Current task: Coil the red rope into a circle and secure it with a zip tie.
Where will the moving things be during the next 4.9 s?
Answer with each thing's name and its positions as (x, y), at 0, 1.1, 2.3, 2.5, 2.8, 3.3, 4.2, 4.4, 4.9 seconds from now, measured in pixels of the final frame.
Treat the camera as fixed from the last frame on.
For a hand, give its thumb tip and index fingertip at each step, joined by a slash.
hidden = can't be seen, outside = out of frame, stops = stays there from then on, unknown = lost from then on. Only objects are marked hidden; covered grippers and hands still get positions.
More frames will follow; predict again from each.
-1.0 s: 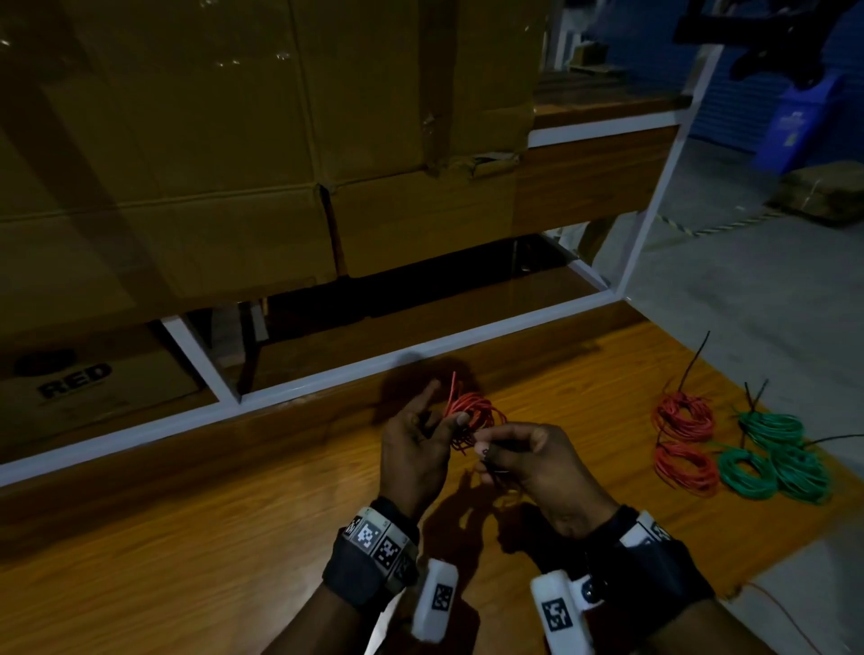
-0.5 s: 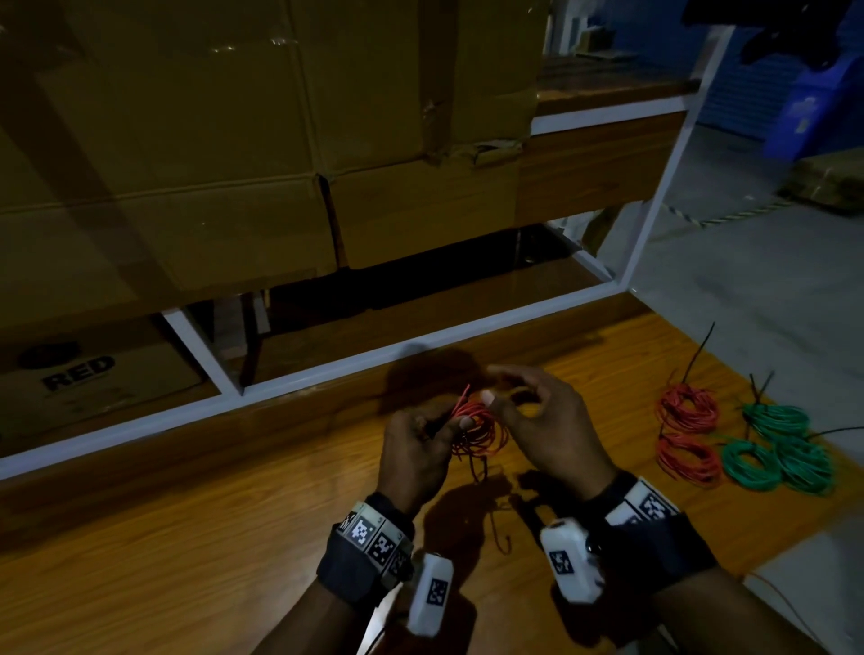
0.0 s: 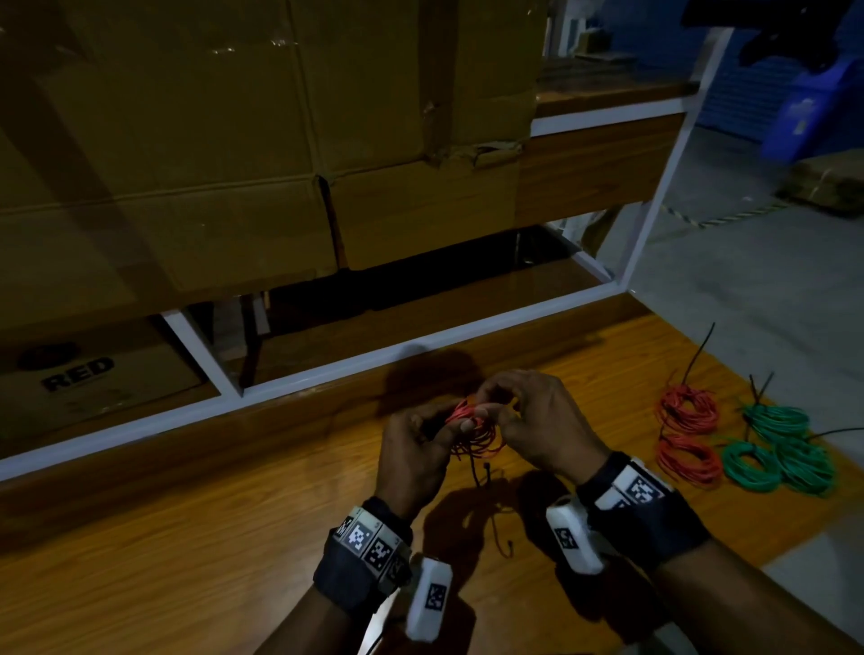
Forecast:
red rope coil: (474, 429) (473, 431) (486, 434) (486, 435) (484, 436) (482, 437) (495, 449) (492, 452) (504, 487)
black zip tie: (473, 465) (488, 399) (484, 395) (485, 396) (487, 401) (487, 404) hidden hidden (508, 415)
left hand: (466, 417)/(466, 400) (462, 416)/(464, 400) (475, 419)/(479, 402) (476, 422)/(477, 403) (476, 426)/(477, 405) (473, 429)/(481, 409) (483, 438)/(498, 405) (485, 435)/(497, 406) (496, 447)/(506, 427)
right hand: (481, 406)/(481, 407) (493, 414)/(494, 397) (495, 412)/(494, 398) (498, 413)/(496, 395) (498, 415)/(494, 397) (498, 420)/(494, 405) (497, 410)/(496, 408) (496, 412)/(499, 415) (515, 371)/(512, 380)

